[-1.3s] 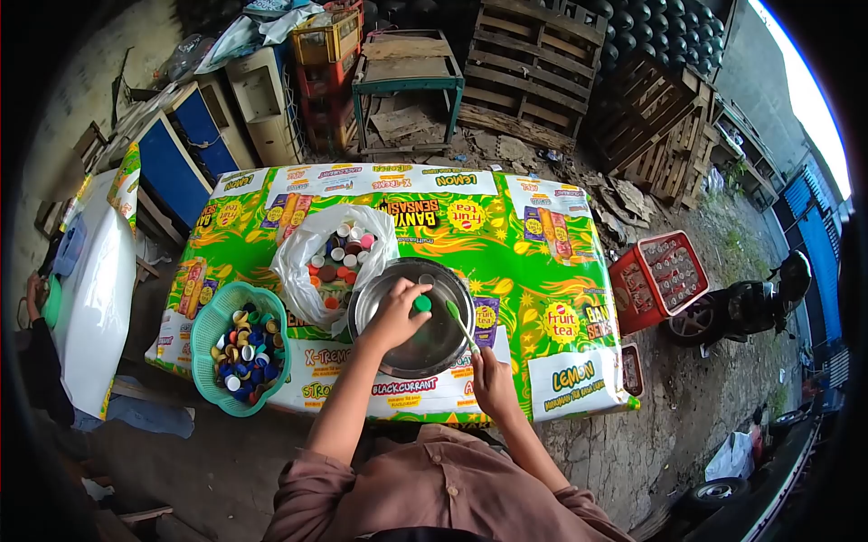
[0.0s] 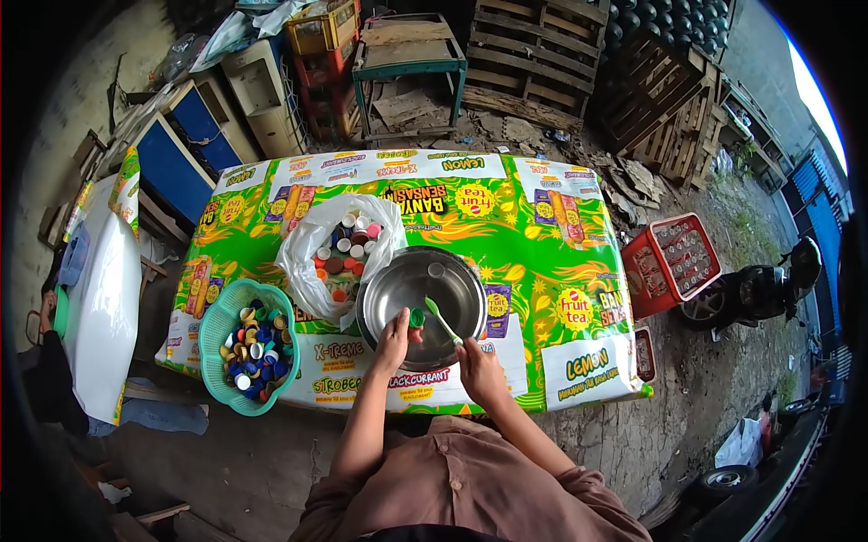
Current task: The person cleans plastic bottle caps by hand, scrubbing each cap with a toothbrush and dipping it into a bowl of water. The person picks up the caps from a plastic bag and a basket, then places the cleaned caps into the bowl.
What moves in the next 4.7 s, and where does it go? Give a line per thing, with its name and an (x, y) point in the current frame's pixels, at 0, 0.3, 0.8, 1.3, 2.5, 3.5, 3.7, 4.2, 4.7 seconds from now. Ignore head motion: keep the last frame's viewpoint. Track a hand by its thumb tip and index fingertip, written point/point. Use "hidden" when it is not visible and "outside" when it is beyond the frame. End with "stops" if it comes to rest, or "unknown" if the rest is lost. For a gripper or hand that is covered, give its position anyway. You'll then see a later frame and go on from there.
green and white toothbrush: (445, 324) (445, 329) (442, 328) (440, 319) (454, 328) (480, 326) (485, 325) (497, 325) (449, 318)
green bottle cap: (415, 318) (416, 316) (418, 313) (415, 300) (258, 333) (259, 340) stops
white bottle cap with blue top: (435, 270) (435, 270) (435, 270) (435, 270) (435, 270) (435, 270) (437, 286) (437, 312) (430, 315)
left hand: (403, 308)/(419, 322) (403, 304)/(428, 317) (402, 303)/(426, 314) (414, 303)/(415, 289) (260, 336)/(248, 326) (438, 288)/(438, 287) (434, 297)/(434, 297) (433, 317)/(430, 318) (422, 321)/(428, 319)

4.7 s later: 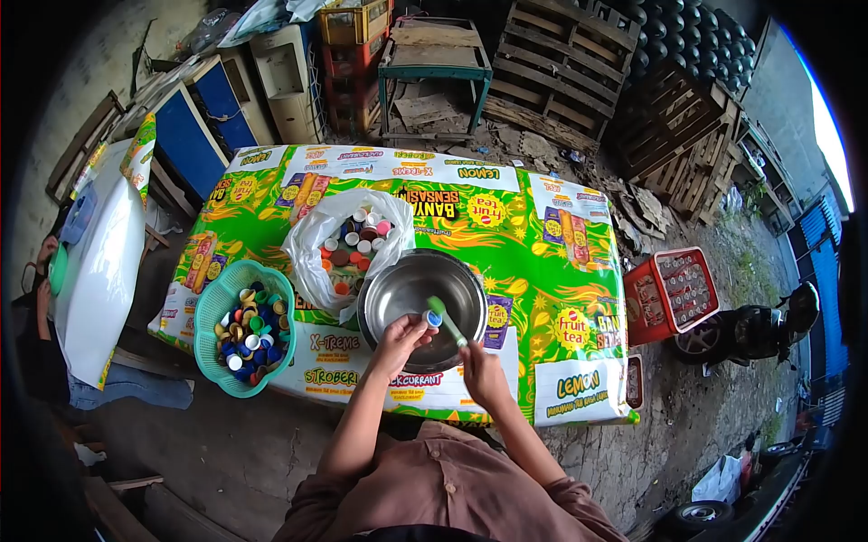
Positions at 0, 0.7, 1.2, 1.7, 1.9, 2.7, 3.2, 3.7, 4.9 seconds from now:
green and white toothbrush: (450, 324) (446, 342) (459, 331) (457, 330) (459, 331) (477, 333) (438, 343) (435, 342) (469, 324)
left hand: (423, 323)/(429, 322) (422, 319)/(426, 316) (427, 321)/(432, 317) (425, 317)/(429, 312) (423, 314)/(426, 305) (427, 319)/(432, 303) (409, 312)/(426, 313) (407, 304)/(423, 325) (427, 303)/(431, 334)
right hand: (462, 348)/(469, 355) (459, 367)/(464, 372) (467, 357)/(469, 362) (468, 355)/(472, 360) (468, 356)/(471, 360) (485, 361)/(490, 368) (454, 367)/(461, 371) (451, 364)/(460, 365) (482, 349)/(489, 352)

